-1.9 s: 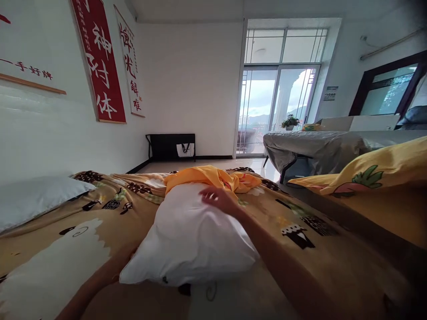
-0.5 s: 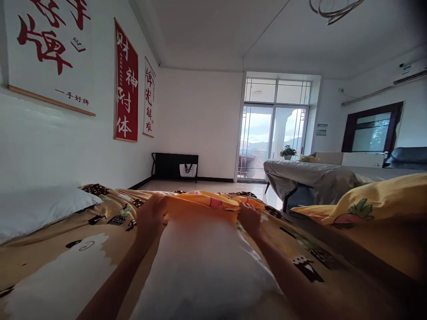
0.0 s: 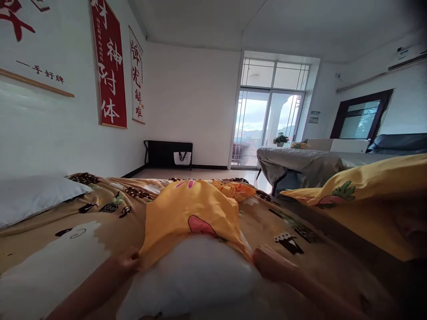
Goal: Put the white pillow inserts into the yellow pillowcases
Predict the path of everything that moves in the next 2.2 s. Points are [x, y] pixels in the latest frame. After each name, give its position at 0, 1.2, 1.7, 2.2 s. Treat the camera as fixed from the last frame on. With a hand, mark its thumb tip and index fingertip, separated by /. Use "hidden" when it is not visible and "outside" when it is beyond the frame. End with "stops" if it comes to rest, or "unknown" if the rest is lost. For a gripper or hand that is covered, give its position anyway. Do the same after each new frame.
yellow pillowcase with carrot print: [193, 216] [195, 222] [192, 229] [193, 192]
left hand: [135, 257]/[132, 268] [112, 280]/[129, 268] unknown
right hand: [262, 254]/[261, 264] [265, 240]/[259, 247] [277, 240]/[271, 244] [239, 171]/[237, 173]

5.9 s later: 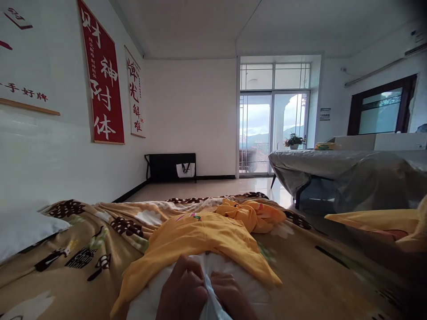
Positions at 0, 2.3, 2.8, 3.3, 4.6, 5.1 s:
white pillow insert: [207, 286] hidden [203, 307] [201, 311] [210, 290] [193, 315]

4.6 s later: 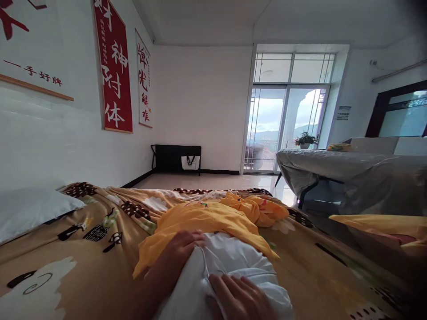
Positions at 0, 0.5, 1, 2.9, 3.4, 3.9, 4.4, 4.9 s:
white pillow insert: [217, 267] [202, 285] [204, 295] [215, 278] [216, 293] [217, 305] [208, 303] [228, 303]
yellow pillowcase with carrot print: [200, 222] [199, 222] [199, 222] [178, 235] [182, 225] [187, 227] [182, 224] [184, 229]
right hand: [213, 285]/[210, 282] [209, 253]/[205, 259] [210, 252]/[207, 250] [209, 225]/[212, 229] [215, 245]/[215, 248] [203, 262]/[209, 261] unknown

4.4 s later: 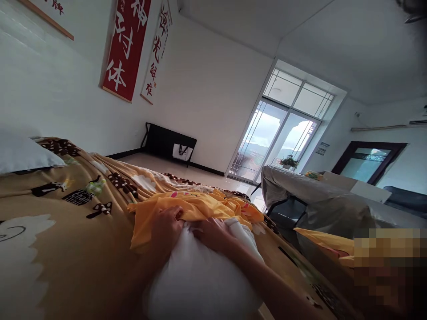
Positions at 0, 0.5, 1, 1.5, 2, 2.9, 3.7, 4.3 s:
white pillow insert: [200, 277] [216, 279] [217, 271] [200, 268] [208, 264] [214, 269] [252, 248] [245, 247]
left hand: [180, 218]/[184, 217] [199, 236]/[203, 234] [189, 225]/[189, 220] [180, 219]/[179, 224] [193, 221]/[188, 229] [188, 228]/[189, 233] [203, 248]/[211, 239] [191, 232]/[195, 227]

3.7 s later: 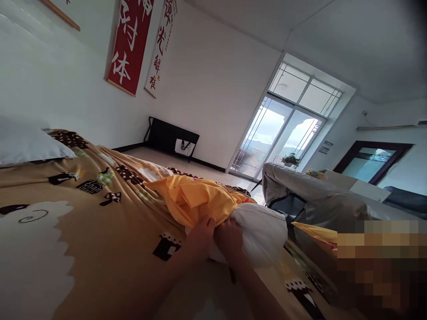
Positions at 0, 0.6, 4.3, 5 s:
white pillow insert: [252, 236] [246, 234] [198, 239] [197, 240]
yellow pillowcase with carrot print: [197, 199] [194, 198] [188, 190] [194, 190]
left hand: [207, 234]/[215, 227] [197, 220]/[200, 216] [188, 226]/[185, 235] [187, 202]/[193, 194]
right hand: [220, 227]/[219, 227] [213, 252]/[210, 233] [171, 257]/[175, 250] [167, 276]/[180, 276]

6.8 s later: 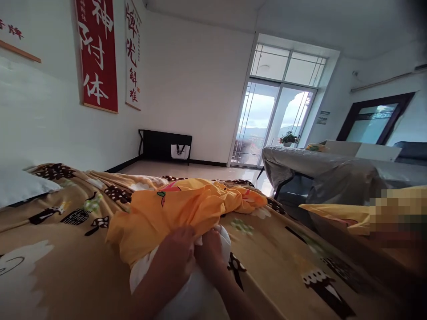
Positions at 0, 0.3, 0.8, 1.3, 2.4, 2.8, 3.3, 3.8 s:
white pillow insert: [190, 280] [175, 269] [187, 241] hidden [191, 240] [207, 235] [205, 232] [204, 229]
yellow pillowcase with carrot print: [170, 213] [168, 201] [160, 202] [166, 213] [163, 195] [149, 209] [157, 199] [163, 192]
left hand: [187, 251]/[195, 246] [162, 224]/[168, 224] [167, 225]/[167, 230] [189, 251]/[198, 247] [152, 230]/[156, 238] [157, 274]/[164, 265] unknown
right hand: [193, 234]/[192, 237] [181, 241]/[182, 227] [156, 261]/[162, 229] unknown

